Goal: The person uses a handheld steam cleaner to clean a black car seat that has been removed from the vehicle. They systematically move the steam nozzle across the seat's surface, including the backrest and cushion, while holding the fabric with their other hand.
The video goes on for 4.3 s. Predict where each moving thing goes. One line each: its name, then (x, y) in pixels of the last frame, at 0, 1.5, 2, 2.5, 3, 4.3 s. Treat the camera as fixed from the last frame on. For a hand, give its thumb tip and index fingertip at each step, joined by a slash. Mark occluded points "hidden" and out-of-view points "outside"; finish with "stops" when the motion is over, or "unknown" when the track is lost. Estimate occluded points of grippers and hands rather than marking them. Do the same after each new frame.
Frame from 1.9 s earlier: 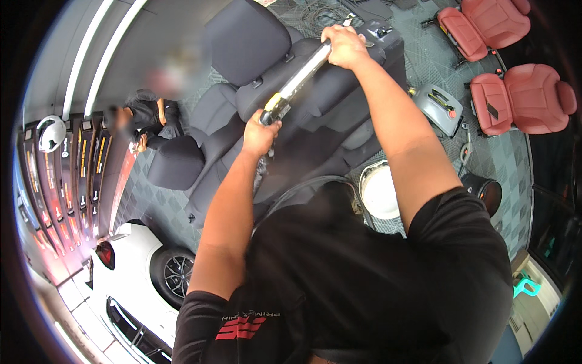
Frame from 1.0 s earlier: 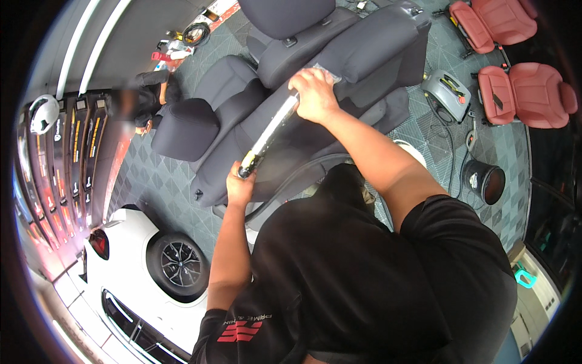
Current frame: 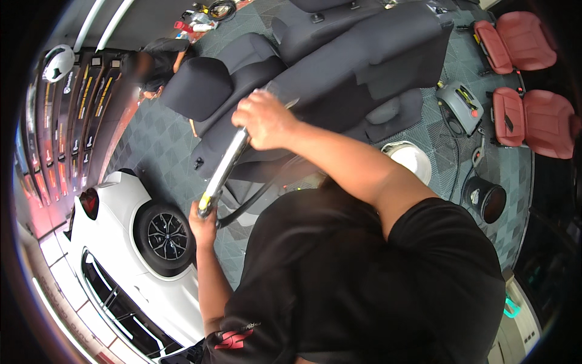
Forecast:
steam cleaner wand with yellow-green nozzle and hose: (228, 161) (199, 175) (293, 99) (244, 152) (255, 169) (160, 188)
left hand: (213, 204)/(206, 206) (171, 225)/(164, 220) (257, 149)/(247, 137) (224, 208)/(212, 200) (234, 218)/(223, 210) (220, 205)/(217, 198)
right hand: (250, 129)/(244, 123) (231, 143)/(226, 132) (322, 74)/(317, 62) (262, 122)/(255, 109) (291, 136)/(274, 120) (214, 219)/(190, 177)

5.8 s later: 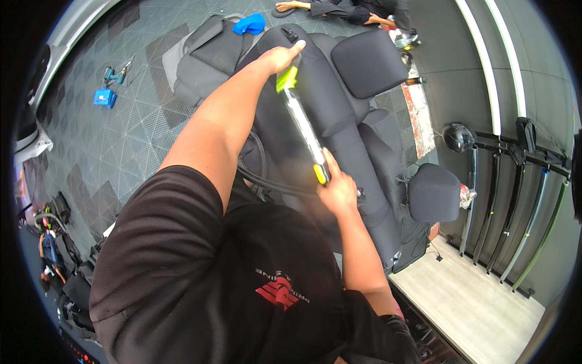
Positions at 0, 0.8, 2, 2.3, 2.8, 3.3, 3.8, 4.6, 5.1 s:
steam cleaner wand with yellow-green nozzle and hose: (302, 125) (358, 106) (339, 79) (364, 154) (353, 132) (347, 103) (341, 98) (315, 108) (287, 113)
left hand: (303, 42)/(288, 54) (297, 71)/(289, 54) (301, 75)/(294, 60) (299, 76)/(291, 61) (293, 76)/(284, 59) (294, 83)/(286, 65) (292, 87)/(292, 66) (275, 83)/(277, 55) (275, 96)/(283, 91)
right hand: (324, 188)/(329, 151) (369, 145)/(362, 141) (345, 116)/(344, 120) (368, 195)/(357, 181) (355, 176)/(348, 165) (351, 145)/(350, 142) (347, 141)/(352, 139) (320, 160)/(340, 135) (294, 153)/(311, 127)

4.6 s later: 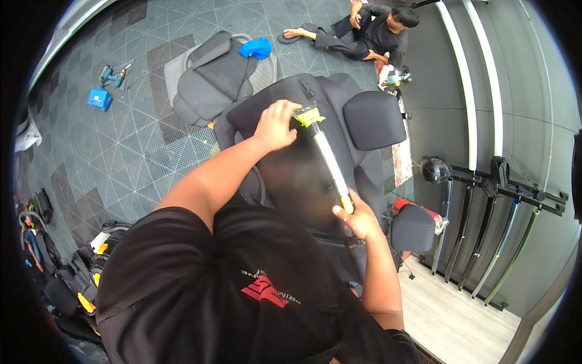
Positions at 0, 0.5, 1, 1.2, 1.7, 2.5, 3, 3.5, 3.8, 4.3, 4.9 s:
steam cleaner wand with yellow-green nozzle and hose: (329, 162) (304, 163) (325, 168) (322, 168) (319, 169) (324, 166) (315, 154) (311, 129) (314, 144) (328, 161) (352, 220)
left hand: (294, 131)/(299, 106) (293, 145)/(302, 142) (317, 151)/(322, 151) (315, 152)/(321, 152) (309, 156)/(316, 155) (314, 149)/(319, 149) (308, 133)/(311, 135) (303, 108)/(307, 107) (307, 122)/(311, 120) (319, 141)/(325, 140) (354, 203)/(357, 202)
right hand: (332, 208)/(346, 186) (309, 200)/(323, 177) (322, 205)/(339, 183) (322, 206)/(338, 183) (321, 209)/(335, 185) (326, 203)/(340, 182) (317, 190)/(332, 170) (314, 163)/(329, 147) (315, 179)/(332, 162) (332, 207)/(349, 187) (348, 248)/(356, 236)

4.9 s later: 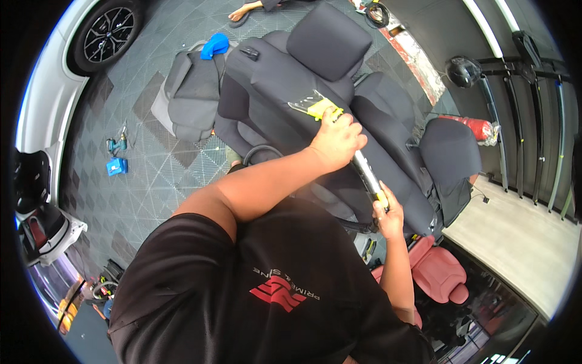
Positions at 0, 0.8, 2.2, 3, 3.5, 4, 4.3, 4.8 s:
steam cleaner wand with yellow-green nozzle and hose: (362, 166) (353, 133) (370, 226) (341, 92) (271, 77) (337, 104) (366, 137) (373, 134)
left hand: (352, 146)/(355, 143) (336, 113)/(339, 110) (372, 205)/(377, 204) (271, 134)/(293, 103) (201, 73)/(210, 63) (278, 85)/(280, 76) (318, 113)/(319, 104) (325, 108)/(330, 99)
right hand: (371, 201)/(379, 183) (368, 170)/(374, 150) (361, 253)/(371, 244) (295, 136)/(334, 132) (300, 104)/(306, 99) (361, 135)/(363, 132) (381, 162)/(384, 157) (386, 157)/(390, 156)

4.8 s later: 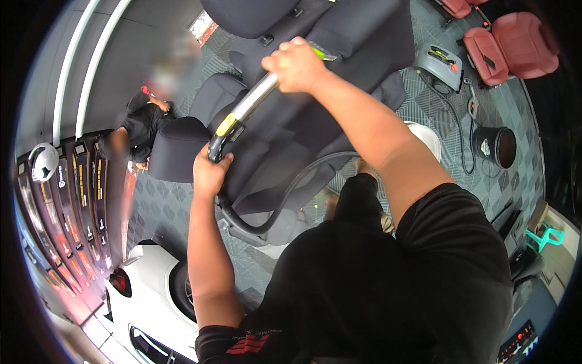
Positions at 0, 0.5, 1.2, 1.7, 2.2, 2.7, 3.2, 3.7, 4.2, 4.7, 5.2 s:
steam cleaner wand with yellow-green nozzle and hose: (252, 98) (206, 200) (310, 4) outside (335, 9) (382, 16) outside outside (323, 10) (338, 9) (357, 19)
left hand: (231, 157)/(223, 151) (204, 248)/(196, 246) (277, 58)/(265, 54) (285, 37)/(278, 30) (326, 70)/(319, 66) (359, 61)/(348, 55) (318, 49)/(309, 44) (316, 56)/(309, 51) (301, 78)/(293, 73) (305, 73)/(296, 70) (326, 79)/(312, 72)
right hand: (280, 74)/(277, 69) (220, 177)/(219, 171) outside (345, 26)/(360, 7) (346, 28)/(359, 11) (344, 33)/(356, 17) (343, 29)/(357, 11) (343, 30)/(355, 13) (344, 31)/(355, 14) (346, 26)/(354, 11) (385, 39)/(386, 39)

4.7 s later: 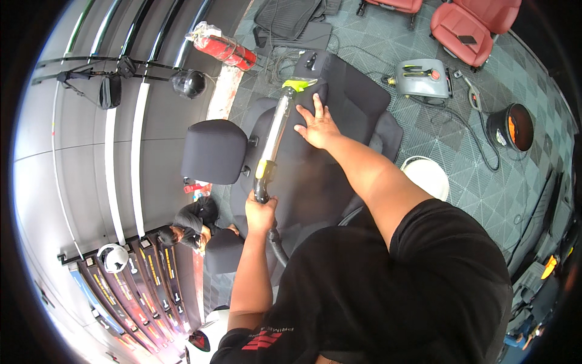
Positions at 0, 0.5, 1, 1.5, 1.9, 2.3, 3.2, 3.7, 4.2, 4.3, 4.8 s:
steam cleaner wand with yellow-green nozzle and hose: (277, 127) (295, 128) (329, 112) (330, 112) (329, 112) (318, 178) (278, 185) (283, 164) (274, 181) (270, 176) (280, 126)
left hand: (275, 197)/(267, 199) (290, 197)/(279, 194) (320, 182)/(306, 174) (317, 183)/(307, 171) (317, 179)/(306, 168) (309, 237)/(296, 227) (282, 231)/(267, 218) (284, 222)/(277, 221) (280, 236)/(274, 235) (278, 230)/(270, 226) (281, 182)/(269, 175)
right hand: (296, 131)/(298, 108) (319, 142)/(330, 126) (317, 119)/(344, 90) (318, 116)/(344, 93) (318, 108)/(346, 87) (309, 172)/(337, 146) (441, 251)/(447, 239) (466, 221)/(471, 208) (470, 220)/(474, 210) (463, 234)/(468, 224) (450, 220)/(457, 207)

